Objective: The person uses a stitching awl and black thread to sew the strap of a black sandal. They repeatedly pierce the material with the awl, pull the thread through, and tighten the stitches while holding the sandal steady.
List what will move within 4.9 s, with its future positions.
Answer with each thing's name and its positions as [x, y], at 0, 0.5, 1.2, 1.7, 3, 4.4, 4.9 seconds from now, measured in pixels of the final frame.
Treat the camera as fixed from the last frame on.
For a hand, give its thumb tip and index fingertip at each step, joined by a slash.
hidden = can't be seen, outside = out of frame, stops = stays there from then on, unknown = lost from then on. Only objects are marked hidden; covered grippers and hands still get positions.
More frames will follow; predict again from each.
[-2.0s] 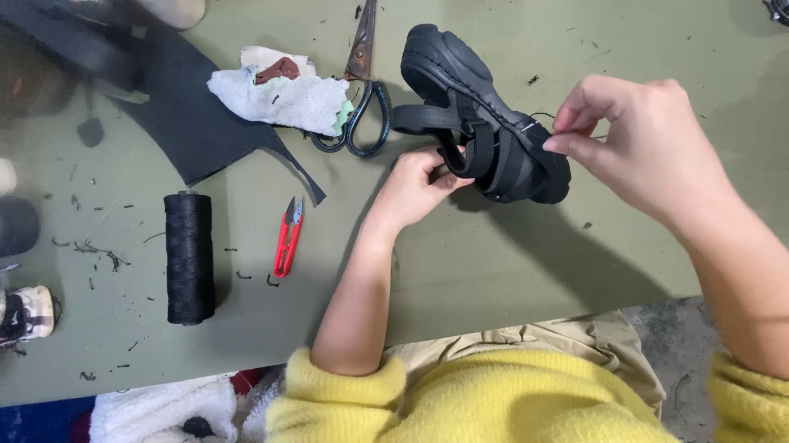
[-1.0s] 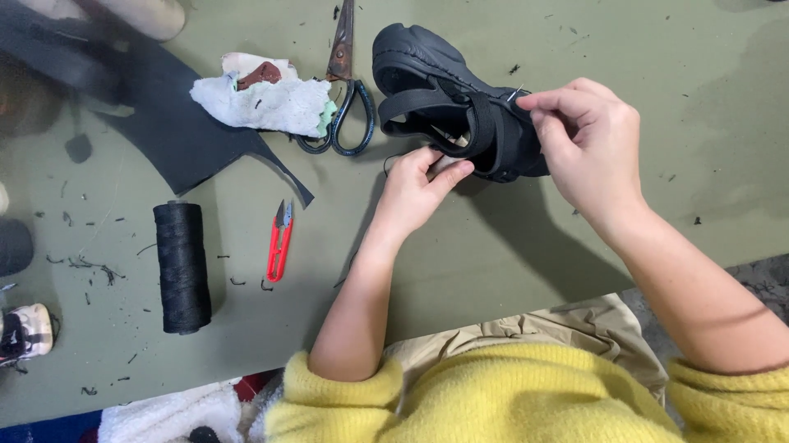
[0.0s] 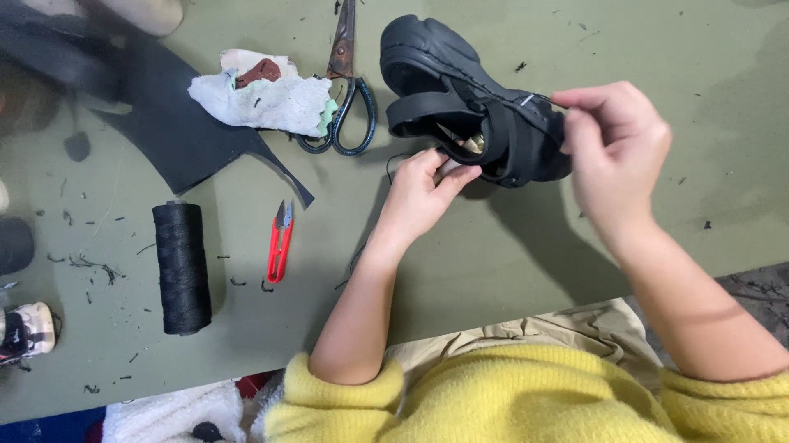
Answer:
black sandal: [472, 106] [464, 117] [497, 87] [460, 100] [436, 124] [444, 135] [443, 138]
wooden-handled stitching awl: [461, 153] [487, 155] [523, 129] [493, 131] [462, 173] [451, 200] [464, 207]
black thread strand: [542, 97] [375, 250] [375, 250] [375, 250] [375, 250] [375, 250] [387, 244]
left hand: [475, 170]/[466, 168] [486, 174]/[475, 213] [513, 149]/[496, 179] [486, 153]/[484, 173] [473, 189]/[447, 202] [467, 203]/[445, 200] [471, 219]/[477, 211]
right hand: [582, 111]/[557, 104] [521, 153]/[551, 107] [570, 105]/[588, 106] [555, 105]/[561, 107] [516, 111]/[515, 115] [520, 134]/[517, 128] [525, 138]/[520, 130]

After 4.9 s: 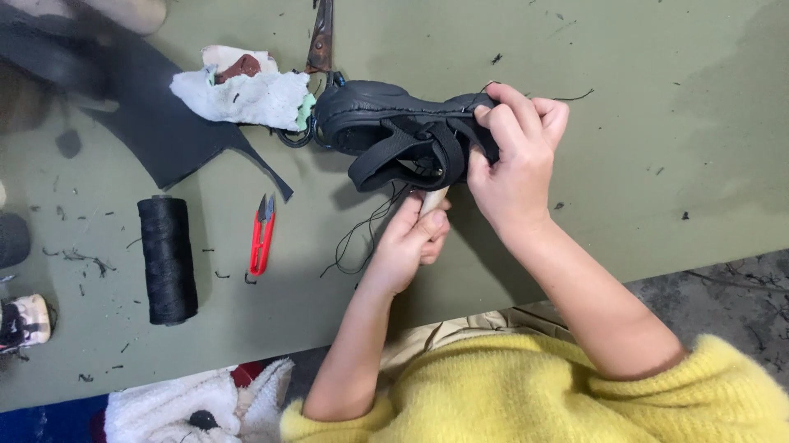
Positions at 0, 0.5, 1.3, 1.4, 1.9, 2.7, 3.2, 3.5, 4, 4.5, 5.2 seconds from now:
black sandal: [407, 132] [405, 137] [407, 137] [419, 113] [418, 104] [429, 91] [435, 82] [434, 80] stops
wooden-handled stitching awl: [433, 199] [427, 199] [434, 209] [441, 222] [429, 210] [417, 171] [395, 193] [418, 175] [339, 205] [430, 180] [434, 160]
black thread strand: [357, 236] [360, 237] [363, 237] [368, 234] [371, 234] [405, 154] [421, 149] [420, 134] [402, 164] [388, 208] [388, 208]
left hand: [440, 212]/[447, 203] [437, 211]/[420, 208] [436, 229]/[448, 227] [444, 243]/[454, 241] [439, 230]/[441, 232] [422, 188]/[409, 213] [396, 212]/[394, 210] [423, 190]/[410, 217] [343, 218]/[339, 224] [434, 193]/[417, 224] [443, 172]/[435, 193]
right hand: [488, 131]/[480, 123] [482, 134]/[477, 124] [477, 134]/[477, 126] [496, 124]/[488, 107] [472, 115]/[482, 89] [490, 44]/[474, 68] [503, 61]/[497, 39] [500, 68]/[494, 44] [502, 69]/[497, 48] [499, 77]/[493, 53] [500, 76]/[493, 57]

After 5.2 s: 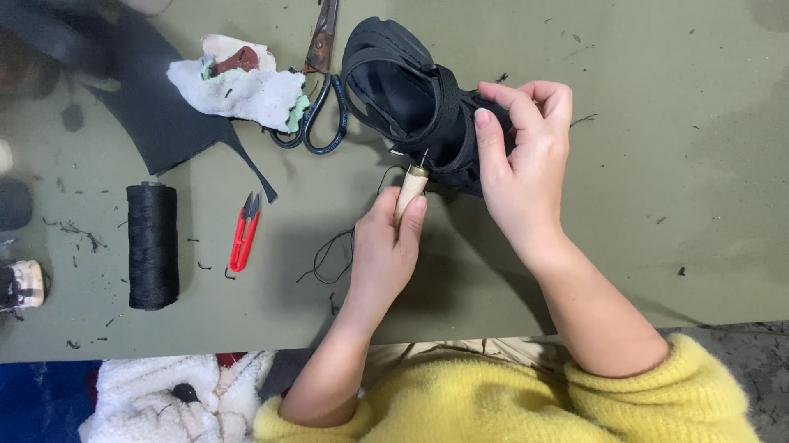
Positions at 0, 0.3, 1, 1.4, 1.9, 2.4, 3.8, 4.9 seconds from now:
black sandal: [422, 106] [418, 108] [420, 106] [419, 105] [417, 103] [419, 103] [406, 114] [410, 112]
wooden-handled stitching awl: [413, 186] [414, 184] [408, 184] [408, 196] [406, 188] [401, 182] [386, 192] [388, 205]
black thread strand: [333, 250] [333, 250] [333, 250] [333, 250] [333, 250] [333, 250] [369, 173] [371, 180]
left hand: [419, 200]/[411, 219] [418, 197]/[407, 221] [413, 195]/[406, 223] [412, 205]/[397, 239] [409, 197]/[398, 234] [407, 194]/[397, 211] [390, 203]/[362, 226] [389, 217]/[385, 228]
right hand: [485, 111]/[480, 88] [486, 112]/[475, 93] [453, 140]/[466, 97] [447, 149]/[465, 101] [445, 152]/[463, 101] [448, 150]/[465, 101] [443, 158]/[456, 105] [447, 158]/[458, 105]

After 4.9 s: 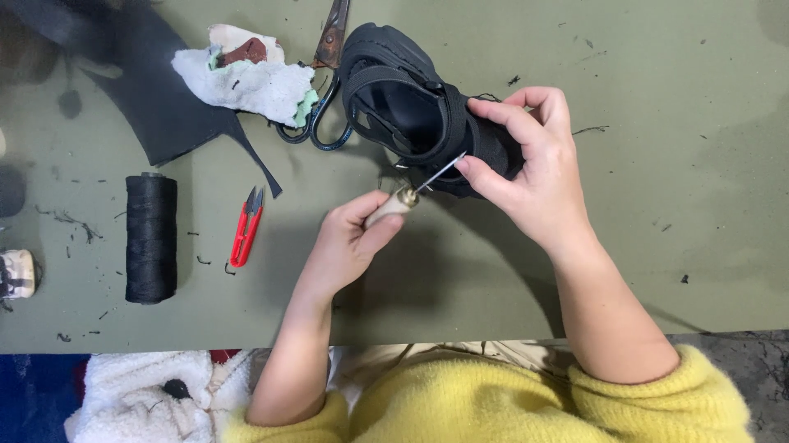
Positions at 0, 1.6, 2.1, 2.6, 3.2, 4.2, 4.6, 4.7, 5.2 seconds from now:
black sandal: [425, 111] [417, 137] [403, 164] [386, 166] [384, 168] [411, 171] stops
wooden-handled stitching awl: [397, 204] hidden [290, 118] [289, 128] stops
black thread strand: [388, 178] hidden [238, 215] [212, 205] [220, 193] [221, 194] [220, 194] [216, 193] [223, 189]
right hand: [461, 159]/[474, 106] [446, 189]/[529, 64] [456, 182]/[474, 103] [441, 137]/[434, 132] [421, 154]/[462, 142] [436, 120]/[440, 154] [410, 115]/[479, 134] [420, 109]/[497, 131] [412, 135]/[451, 158]

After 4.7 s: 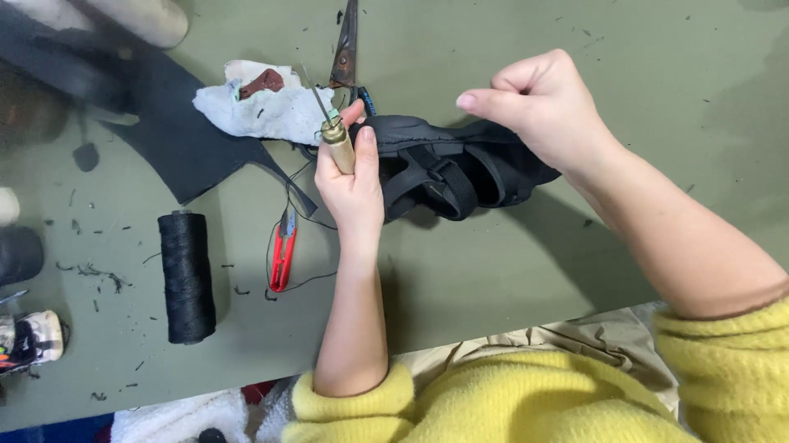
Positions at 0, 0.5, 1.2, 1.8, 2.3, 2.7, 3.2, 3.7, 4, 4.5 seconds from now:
wooden-handled stitching awl: [337, 143] [334, 144] [337, 144] [334, 144] [333, 144] [335, 146] [338, 150] [363, 146] [364, 143] [358, 142]
black thread strand: [293, 199] [293, 196] [489, 109] [471, 121] [476, 120] [494, 114] [293, 200] [428, 144] [435, 138] [334, 129]
left hand: [364, 133]/[359, 113] [361, 134]/[355, 114] [362, 132]/[355, 112] [359, 134]/[352, 109] [359, 133]/[353, 112] [364, 131]/[357, 112] [363, 140]/[356, 117] [388, 145]/[382, 116] [391, 143]/[384, 114] [387, 140]/[372, 108]
right hand: [458, 103]/[540, 109] [450, 130]/[489, 146] [494, 45]/[507, 97] [492, 120]/[473, 154] [470, 87]/[480, 116] [505, 84]/[509, 118] [480, 145]/[526, 150] [446, 86]/[480, 129] [460, 68]/[490, 118] [462, 51]/[490, 94]

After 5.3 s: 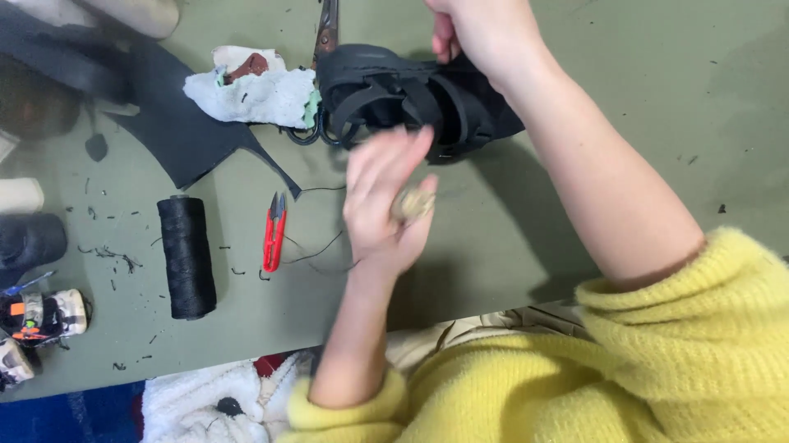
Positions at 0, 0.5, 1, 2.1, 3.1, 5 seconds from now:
black sandal: [417, 103] [405, 139] [408, 157] [408, 150] [410, 145] [426, 151]
wooden-handled stitching awl: [412, 204] [286, 67] [350, 82] [354, 84] [352, 83] [351, 92]
black thread strand: [318, 228] [361, 176] [411, 117] [419, 80] [413, 73] [529, 67]
left hand: [426, 173]/[429, 139] [339, 77]/[334, 25] [367, 95]/[376, 117] [367, 99]/[374, 118] [365, 97]/[372, 118] [364, 104]/[368, 128]
right hand: [434, 7]/[443, 38] [391, 43]/[420, 91] [385, 51]/[416, 93] [422, 19]/[436, 52] [427, 8]/[423, 41] outside

